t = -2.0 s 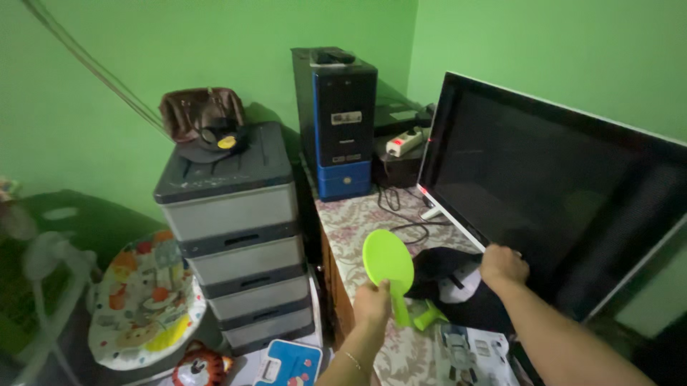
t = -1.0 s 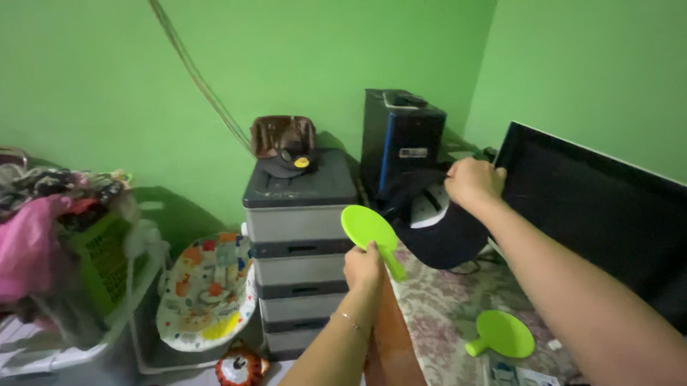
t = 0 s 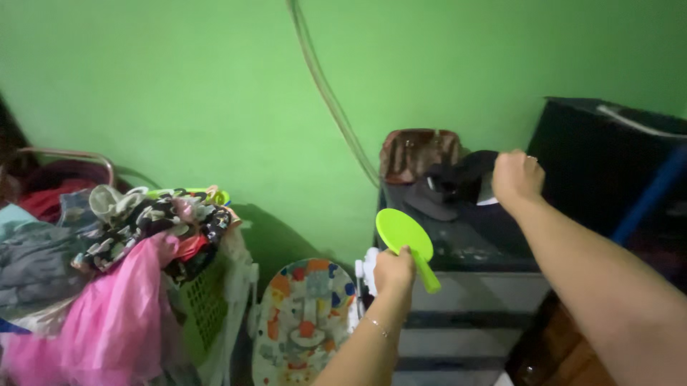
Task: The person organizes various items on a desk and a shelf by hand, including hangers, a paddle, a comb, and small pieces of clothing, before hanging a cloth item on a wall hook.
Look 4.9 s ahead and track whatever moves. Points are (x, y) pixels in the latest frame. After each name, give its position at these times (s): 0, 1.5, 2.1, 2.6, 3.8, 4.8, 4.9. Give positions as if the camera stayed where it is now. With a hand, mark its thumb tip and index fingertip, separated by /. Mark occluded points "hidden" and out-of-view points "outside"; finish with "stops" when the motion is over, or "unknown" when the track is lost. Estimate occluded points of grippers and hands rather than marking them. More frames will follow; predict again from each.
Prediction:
lime green plastic paddle: (406, 238) (454, 256) outside outside outside outside outside
black baseball cap: (481, 195) (430, 208) stops
left hand: (404, 246)/(401, 254) (451, 274)/(454, 268) outside outside outside outside outside
right hand: (506, 167)/(507, 166) (503, 279)/(518, 238) outside outside outside outside outside

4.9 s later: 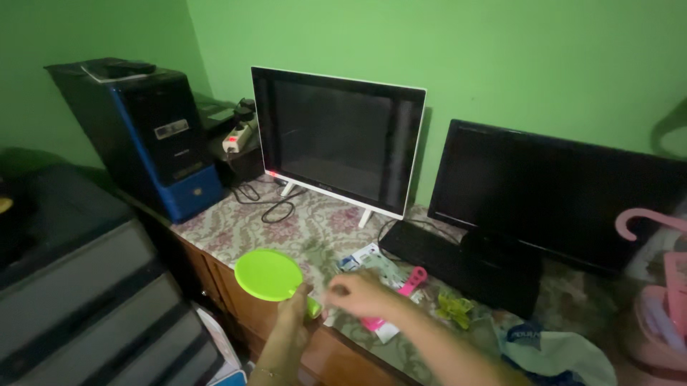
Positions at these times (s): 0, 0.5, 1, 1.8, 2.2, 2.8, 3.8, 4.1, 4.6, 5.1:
lime green plastic paddle: (269, 277) (299, 281) (313, 260) (325, 256) (320, 257) (306, 253) (272, 281) (274, 282) (269, 276) (257, 289)
lime green plastic paddle: (269, 279) (306, 284) (323, 260) (337, 252) (332, 253) (318, 249) (280, 280) (281, 281) (277, 276) (263, 291)
pink comb: (403, 292) (403, 292) (390, 299) (445, 235) (454, 240) (467, 256) stops
printed paper leaflet: (376, 277) (376, 277) (376, 277) (376, 277) (376, 277) (376, 277) (376, 277) (376, 290) (370, 263) (367, 297)
left hand: (305, 284)/(310, 288) (332, 297)/(330, 299) (346, 277)/(341, 277) (356, 271)/(356, 273) (350, 272)/(349, 276) (338, 267)/(335, 269) (308, 296)/(306, 297) (308, 296)/(307, 298) (306, 290)/(306, 292) (295, 301)/(293, 301)
right hand: (322, 300)/(329, 296) (400, 286)/(392, 283) (401, 293)/(395, 286) (454, 251)/(453, 255) (466, 253)/(461, 259) (410, 259)/(417, 250) (382, 283)/(389, 270) (383, 282)/(394, 269) (379, 249)/(378, 242) (367, 285)/(360, 267)

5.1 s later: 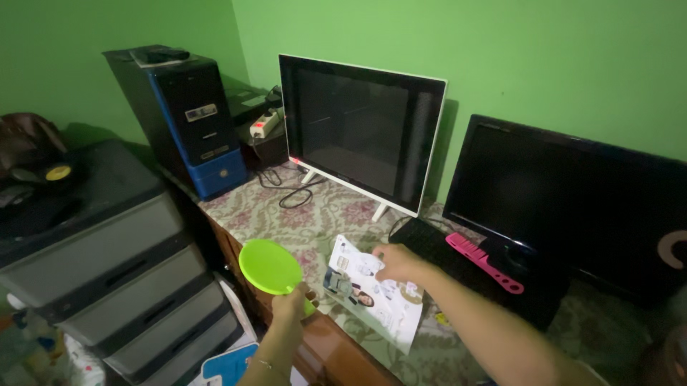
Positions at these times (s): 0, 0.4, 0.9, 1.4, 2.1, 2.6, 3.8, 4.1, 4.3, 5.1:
lime green plastic paddle: (272, 268) (268, 269) (278, 268) (295, 267) (319, 253) (356, 235) (455, 274) (488, 298) (571, 297) outside
lime green plastic paddle: (272, 270) (268, 271) (278, 270) (294, 269) (318, 254) (352, 236) (446, 255) (474, 269) (543, 267) outside
printed paper leaflet: (374, 292) (396, 224) (411, 248) (412, 259) (416, 265) (419, 268) (385, 256) stops
left hand: (306, 285)/(305, 284) (303, 286)/(301, 286) (312, 286)/(312, 288) (327, 288)/(327, 289) (350, 278)/(347, 278) (381, 264)/(379, 264) (428, 319)/(435, 310) (449, 328)/(451, 312) (496, 333)/(489, 309) (636, 351)/(612, 310)
right hand: (379, 279)/(375, 261) (409, 218)/(409, 203) (426, 243)/(429, 240) (427, 256)/(431, 258) (430, 257)/(434, 265) (430, 252)/(448, 260) (472, 242)/(460, 216) (508, 264)/(500, 237) (589, 270)/(584, 240) outside

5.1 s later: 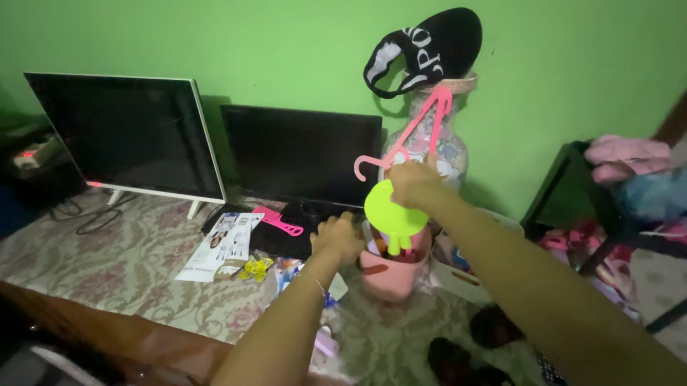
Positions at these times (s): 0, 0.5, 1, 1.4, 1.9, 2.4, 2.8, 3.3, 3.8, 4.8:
lime green plastic paddle: (395, 211) (396, 223) (393, 229) (391, 228) (386, 225) (379, 224) (376, 228) (391, 221) stops
lime green plastic paddle: (397, 211) (396, 223) (393, 229) (390, 229) (385, 226) (379, 225) (376, 229) hidden hidden hidden
left hand: (363, 239)/(353, 219) (372, 241)/(358, 212) (373, 250)/(362, 211) (373, 250)/(360, 211) (375, 257)/(355, 209) (367, 252)/(346, 208) (352, 237)/(334, 202) (284, 242)/(263, 208) (249, 245)/(225, 220) (258, 245)/(241, 232)
right hand: (398, 196)/(392, 184) (395, 206)/(390, 195) (393, 208)/(388, 192) (392, 208)/(385, 196) (392, 204)/(385, 186) (383, 195)/(381, 183) (375, 213)/(372, 184) (303, 221)/(297, 196) (285, 234)/(285, 221) (298, 234)/(300, 223)

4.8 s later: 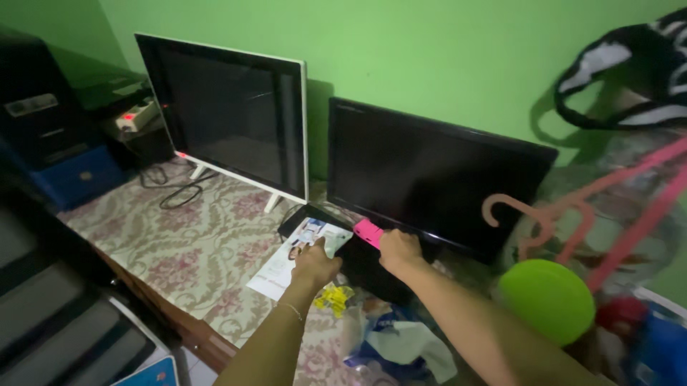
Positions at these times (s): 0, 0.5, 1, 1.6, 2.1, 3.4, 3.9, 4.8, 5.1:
pink comb: (378, 238) (368, 232) (547, 250) (608, 335) (559, 317) (593, 344) outside stops
lilac plastic handheld toy: (370, 375) (370, 375) (370, 375) (370, 375) (370, 375) (370, 375) (370, 375) (352, 370) (361, 366)
left hand: (338, 261)/(321, 238) (364, 227)/(357, 236) (500, 237)/(496, 226) (493, 273)/(484, 249) (429, 280)/(421, 256) (415, 287)/(402, 250) (359, 330)/(339, 310) (350, 364)/(339, 364) (352, 358)/(336, 348)
right hand: (384, 258)/(389, 245) (381, 271)/(384, 250) (518, 210)/(529, 178) (540, 265)/(545, 241) (502, 245)/(499, 229) (495, 254)/(497, 232) outside/(376, 310) outside/(368, 360) outside/(375, 353)

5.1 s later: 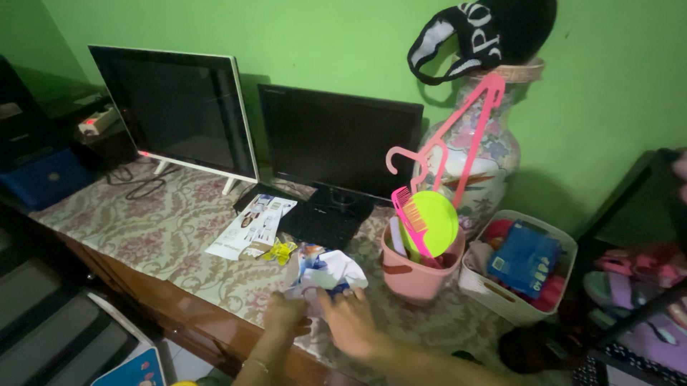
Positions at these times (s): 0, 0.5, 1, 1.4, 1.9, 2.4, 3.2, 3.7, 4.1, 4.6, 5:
lilac plastic handheld toy: (312, 302) (368, 193) (419, 217) (426, 226) (416, 230) (408, 232) (404, 231) stops
left hand: (308, 302)/(295, 298) (360, 197)/(347, 171) (406, 214)/(398, 201) (406, 215)/(398, 199) (362, 215)/(354, 202) (325, 227)/(321, 214) (288, 250)/(279, 242) (279, 253)/(270, 241) (297, 265)/(274, 244) (298, 267)/(275, 252) (294, 271)/(274, 254)
right hand: (333, 329)/(321, 289) (368, 229)/(374, 156) (421, 217)/(415, 191) (428, 224)/(417, 203) (419, 231)/(412, 207) (414, 231)/(412, 207) (351, 219)/(347, 173) (306, 253)/(295, 206) (305, 256)/(297, 240) (304, 255)/(296, 242) (306, 255)/(306, 248)

